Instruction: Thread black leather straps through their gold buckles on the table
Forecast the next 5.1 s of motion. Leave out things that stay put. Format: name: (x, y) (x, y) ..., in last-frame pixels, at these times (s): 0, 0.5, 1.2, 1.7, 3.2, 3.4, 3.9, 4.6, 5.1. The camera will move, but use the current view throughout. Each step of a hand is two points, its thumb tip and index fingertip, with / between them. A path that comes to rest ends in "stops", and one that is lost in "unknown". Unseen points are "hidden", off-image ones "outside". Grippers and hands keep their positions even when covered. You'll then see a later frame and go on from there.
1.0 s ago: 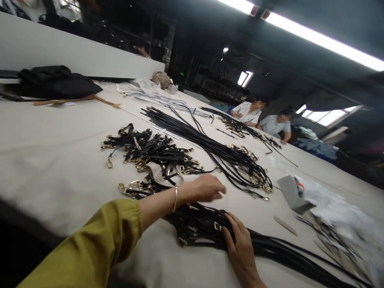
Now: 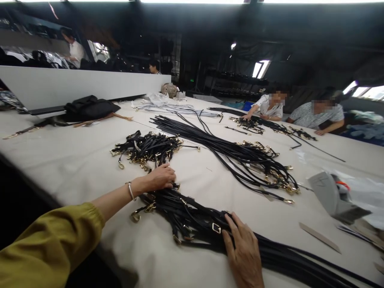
short black strap with gold buckle: hidden (190, 147) (210, 181) (199, 177) (228, 225) (246, 252) (252, 262) (233, 258) (242, 239)
long black strap with gold clasp: hidden (230, 167) (224, 162) (243, 234) outside hidden hidden hidden hidden
right hand: (225, 233)/(227, 215) (231, 226)/(228, 217) (253, 183)/(253, 183) (245, 245)/(243, 248) (377, 285)/(334, 255) (271, 255)/(244, 220) (240, 282)/(230, 256) (331, 285)/(278, 266) outside

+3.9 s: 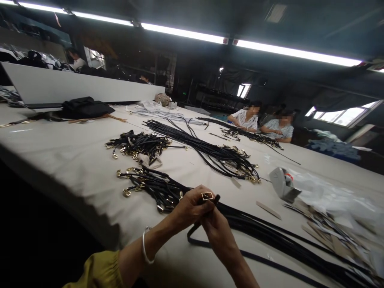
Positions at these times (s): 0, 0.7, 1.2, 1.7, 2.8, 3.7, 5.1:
short black strap with gold buckle: (205, 198) (196, 201) (203, 190) (208, 193) (214, 207) (213, 223) (192, 222)
long black strap with gold clasp: (246, 254) (241, 266) (258, 265) (272, 271) (232, 218) (315, 272) (298, 258)
left hand: (215, 202)/(215, 201) (201, 182)/(211, 188) (214, 195)/(209, 187) (216, 199)/(216, 190) (221, 221)/(228, 218) (223, 227)/(219, 235) (215, 230)/(220, 216)
right hand: (199, 214)/(196, 207) (246, 206)/(224, 207) (222, 215)/(216, 222) (226, 215)/(218, 222) (224, 215)/(214, 208) (254, 219)/(238, 212) (234, 223)/(230, 226)

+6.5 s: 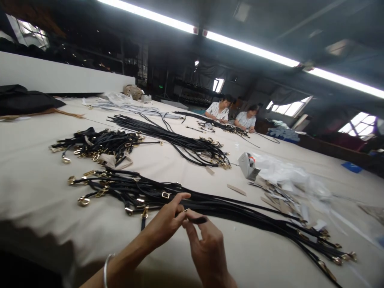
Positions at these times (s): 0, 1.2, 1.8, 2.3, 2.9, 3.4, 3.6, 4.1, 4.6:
short black strap with gold buckle: (165, 214) (158, 211) (171, 215) (171, 213) (176, 217) (157, 219) (152, 215) (164, 211) (163, 209)
long black strap with gold clasp: (249, 225) (244, 224) (249, 243) (242, 241) (240, 242) (242, 241) (239, 245) (214, 236) (212, 243)
left hand: (188, 211)/(190, 196) (188, 216)/(190, 211) (184, 222)/(185, 213) (181, 223)/(182, 209) (186, 216)/(178, 222) (159, 206)/(161, 214) (154, 199)/(154, 207) (169, 222)/(175, 214) (168, 218)/(169, 212)
right hand: (188, 223)/(186, 213) (181, 195)/(170, 193) (193, 208)/(202, 218) (183, 218)/(190, 209) (180, 219)/(179, 217) (186, 221)/(190, 218) (188, 213)/(187, 208) (189, 210)/(187, 204) (178, 209)/(179, 214)

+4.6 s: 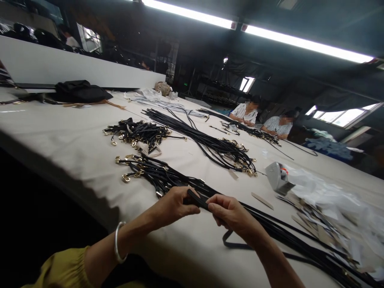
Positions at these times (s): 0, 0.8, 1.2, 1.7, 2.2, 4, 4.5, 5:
short black strap with gold buckle: (192, 201) (187, 207) (189, 213) (187, 219) (187, 223) hidden hidden (131, 177)
long black strap with gold clasp: (243, 246) (232, 246) (212, 226) (284, 237) (295, 250) hidden hidden outside
long black strap with gold clasp: hidden hidden hidden hidden (213, 154) (201, 152) (200, 149) (177, 156)
left hand: (198, 210)/(198, 205) (196, 214)/(196, 210) (196, 220)/(200, 214) (195, 224)/(199, 221) (195, 230)/(195, 227) (189, 192)/(197, 188) (195, 193)/(200, 191) (201, 199)/(202, 192)
right hand: (208, 205)/(207, 209) (200, 202)/(195, 225) (198, 213)/(199, 235) (200, 221)/(199, 232) (197, 228)/(199, 236) (231, 168)/(226, 167) (225, 162)/(222, 161) outside

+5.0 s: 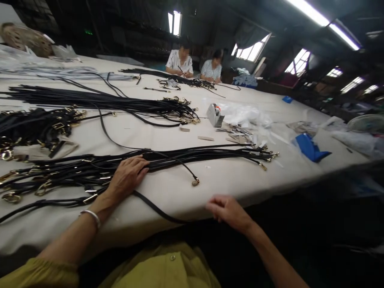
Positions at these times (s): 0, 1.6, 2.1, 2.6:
short black strap with gold buckle: (39, 203) (39, 203) (39, 203) outside
long black strap with gold clasp: (177, 222) (153, 159) (153, 159) (164, 155)
left hand: (146, 169)/(147, 162) (116, 167)/(118, 148) (99, 169)/(102, 152) (9, 178)/(2, 162)

